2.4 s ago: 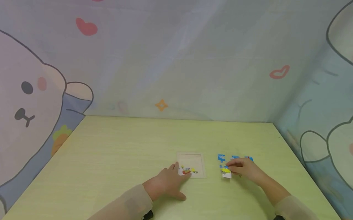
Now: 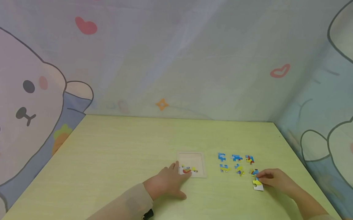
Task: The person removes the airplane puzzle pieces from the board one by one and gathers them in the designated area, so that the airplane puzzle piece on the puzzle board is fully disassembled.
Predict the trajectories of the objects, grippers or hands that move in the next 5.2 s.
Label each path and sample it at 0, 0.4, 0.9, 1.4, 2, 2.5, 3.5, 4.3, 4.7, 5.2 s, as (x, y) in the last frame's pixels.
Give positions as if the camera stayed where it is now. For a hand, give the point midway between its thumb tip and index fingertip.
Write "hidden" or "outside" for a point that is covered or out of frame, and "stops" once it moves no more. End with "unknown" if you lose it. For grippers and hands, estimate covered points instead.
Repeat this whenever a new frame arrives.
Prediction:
white, yellow and red puzzle piece: (192, 170) (192, 170) (192, 170) (192, 170) (192, 170) (192, 170) (192, 171) (191, 170) (192, 170) (202, 170)
right hand: (251, 175) (252, 175) (253, 175) (242, 169) (214, 160) (197, 161) (193, 166) (192, 163) (193, 163) (202, 163)

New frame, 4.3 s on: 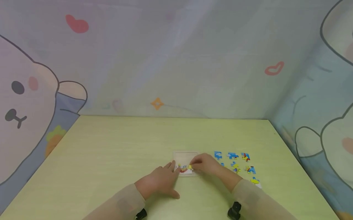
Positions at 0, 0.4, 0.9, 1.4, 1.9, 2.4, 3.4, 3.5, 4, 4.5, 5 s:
white, yellow and red puzzle piece: (188, 169) (189, 169) (198, 169) (207, 169) (218, 171) (229, 173) (240, 180) (241, 181) (241, 183) stops
right hand: (189, 162) (190, 162) (199, 162) (207, 162) (217, 164) (227, 166) (236, 172) (237, 173) (237, 176) (231, 171) (209, 161)

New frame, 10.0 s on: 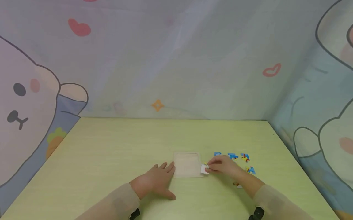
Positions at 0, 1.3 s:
white corner puzzle piece with red mark: (205, 169) (223, 180)
right hand: (205, 163) (220, 172)

